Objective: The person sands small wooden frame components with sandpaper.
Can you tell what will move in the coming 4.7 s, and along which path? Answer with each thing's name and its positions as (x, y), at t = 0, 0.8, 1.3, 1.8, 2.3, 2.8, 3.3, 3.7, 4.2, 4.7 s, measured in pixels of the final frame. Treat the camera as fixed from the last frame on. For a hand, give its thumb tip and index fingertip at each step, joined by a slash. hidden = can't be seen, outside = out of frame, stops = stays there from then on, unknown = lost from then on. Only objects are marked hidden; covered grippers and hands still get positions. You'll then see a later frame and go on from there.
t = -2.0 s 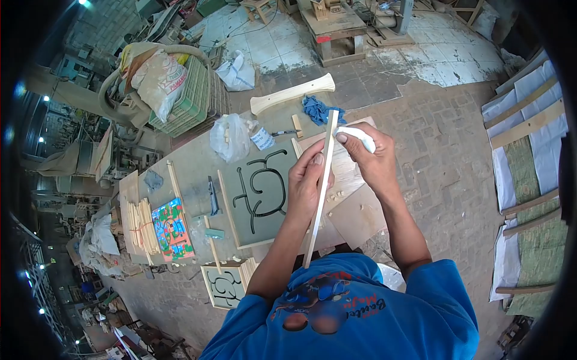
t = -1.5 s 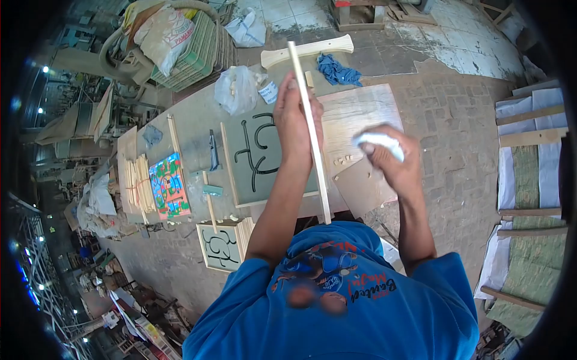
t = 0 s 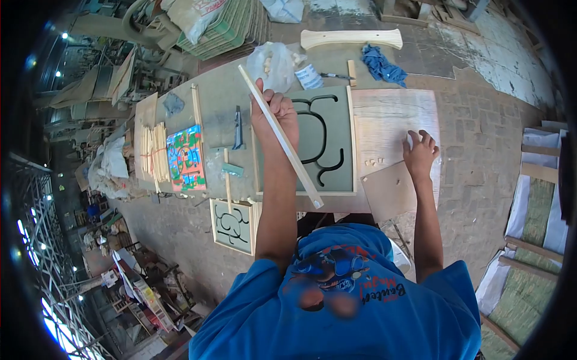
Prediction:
long thin wooden strip: (281, 137) (237, 115) (290, 84) (285, 92) (274, 91) (275, 92) (279, 92) (287, 88) (294, 91) (289, 90)
left hand: (253, 93)/(260, 80) (227, 101)/(230, 83) (224, 113)/(227, 106) (239, 104)/(241, 98) (243, 106)/(242, 99) stops
right hand: (410, 140)/(415, 131) (274, 155)/(268, 149) (321, 82)/(313, 76) (313, 82)/(304, 77) (314, 85)/(303, 79) (315, 87)/(303, 81) (316, 94)/(307, 83) (317, 85)/(313, 73) (340, 61)/(343, 76) (349, 67)/(349, 82)

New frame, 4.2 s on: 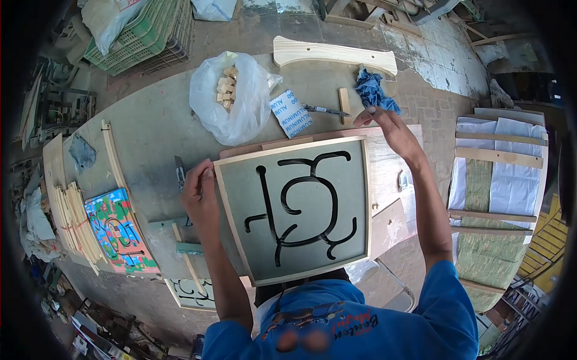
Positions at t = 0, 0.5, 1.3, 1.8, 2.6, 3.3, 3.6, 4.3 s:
long thin wooden strip: (290, 148) (290, 148) (290, 151) (288, 155) (295, 156) (294, 156) (294, 156) (302, 149)
left hand: (207, 172)/(208, 163) (204, 173)/(205, 163) (209, 181)/(196, 162) (209, 189)/(198, 174) (222, 188)/(206, 173) (220, 187)/(205, 171) (219, 186)/(203, 169) (221, 189)/(191, 169)
right hand: (371, 111)/(359, 124) (380, 120)/(369, 134) (317, 138)/(318, 132) (244, 167)/(251, 145) (243, 174)/(248, 151) (251, 163)/(242, 152) (247, 167)/(243, 151) (239, 192)/(230, 175)

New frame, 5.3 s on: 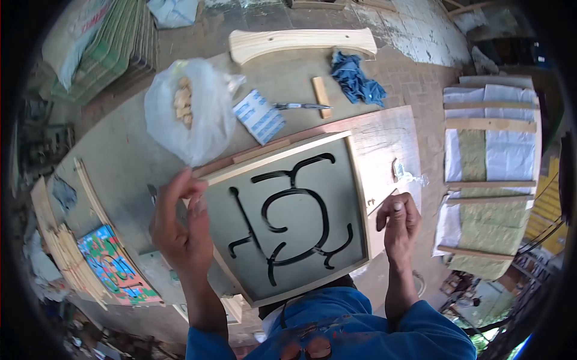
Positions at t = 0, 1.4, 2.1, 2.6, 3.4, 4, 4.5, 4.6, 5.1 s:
long thin wooden strip: (278, 156) (274, 151) (274, 152) (276, 151) (273, 152) (264, 159) (263, 160) (264, 160) (256, 159)
left hand: (193, 195)/(192, 177) (331, 144)/(335, 122) (326, 144)/(331, 120) (329, 144)/(331, 119) (325, 146)/(329, 120) (331, 145)/(333, 122) (334, 143)/(342, 121) (334, 143)/(342, 121) (276, 172)/(281, 151)
right hand: (398, 200)/(386, 210) (365, 190)/(369, 158) (368, 186)/(370, 159) (368, 186)/(368, 159) (367, 186)/(370, 154) (365, 187)/(367, 156) (361, 189)/(365, 155) (361, 189)/(364, 155) (378, 169)/(382, 167)

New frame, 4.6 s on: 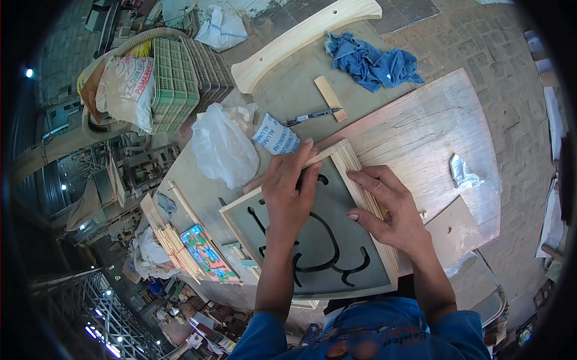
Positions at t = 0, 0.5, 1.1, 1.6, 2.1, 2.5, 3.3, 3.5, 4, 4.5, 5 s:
left hand: (316, 164)/(309, 141) (245, 206)/(234, 193) (220, 232)/(207, 220) (233, 231)/(214, 215) (233, 228)/(215, 213) (228, 232)/(214, 218) (263, 280)/(252, 269) (273, 290)/(260, 278) (285, 302)/(267, 289) (284, 298)/(265, 289) (286, 297)/(265, 290)
right hand: (349, 217)/(352, 175) (387, 187)/(394, 184) (289, 180)/(273, 159) (213, 226)/(216, 189) (214, 230)/(218, 194) (210, 227)/(215, 198) (230, 256)/(227, 244) (240, 260)/(236, 250) (256, 272)/(247, 264) (282, 289)/(264, 281) (289, 295)/(267, 284)

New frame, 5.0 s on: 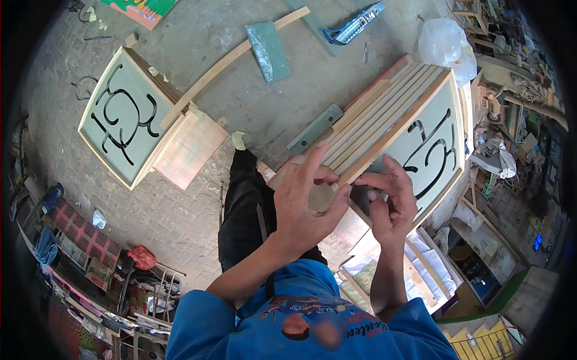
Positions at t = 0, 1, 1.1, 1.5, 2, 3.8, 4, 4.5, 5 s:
left hand: (342, 191)/(320, 141) (340, 189)/(329, 142) (340, 188)/(330, 141) (340, 188)/(332, 143) (340, 188)/(335, 144) (341, 188)/(332, 143) (343, 189)/(335, 143) (362, 161)/(362, 112) (393, 138)/(392, 95)
right hand: (373, 196)/(385, 157) (371, 197)/(389, 151) (372, 197)/(389, 150) (372, 198)/(388, 149) (371, 197)/(389, 149) (367, 166)/(358, 174) (366, 166)/(359, 176) (427, 149)/(413, 152) (438, 117)/(423, 125)

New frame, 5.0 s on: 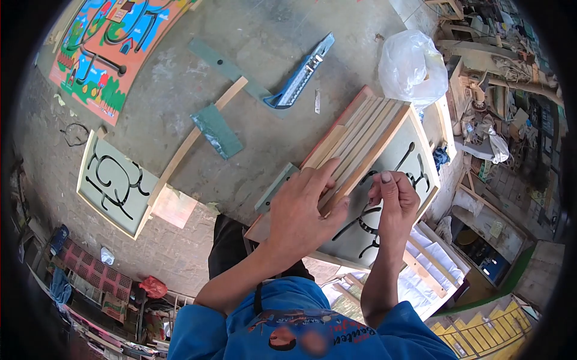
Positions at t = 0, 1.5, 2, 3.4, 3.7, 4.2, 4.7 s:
left hand: (339, 202)/(335, 161) (307, 195)/(306, 182) (391, 263)/(398, 253) (373, 260)/(375, 257) unknown
right hand: (387, 172)/(374, 178) (434, 200)/(422, 206) (405, 295)/(397, 294) (359, 279)/(374, 271) (360, 278)/(375, 271) stops

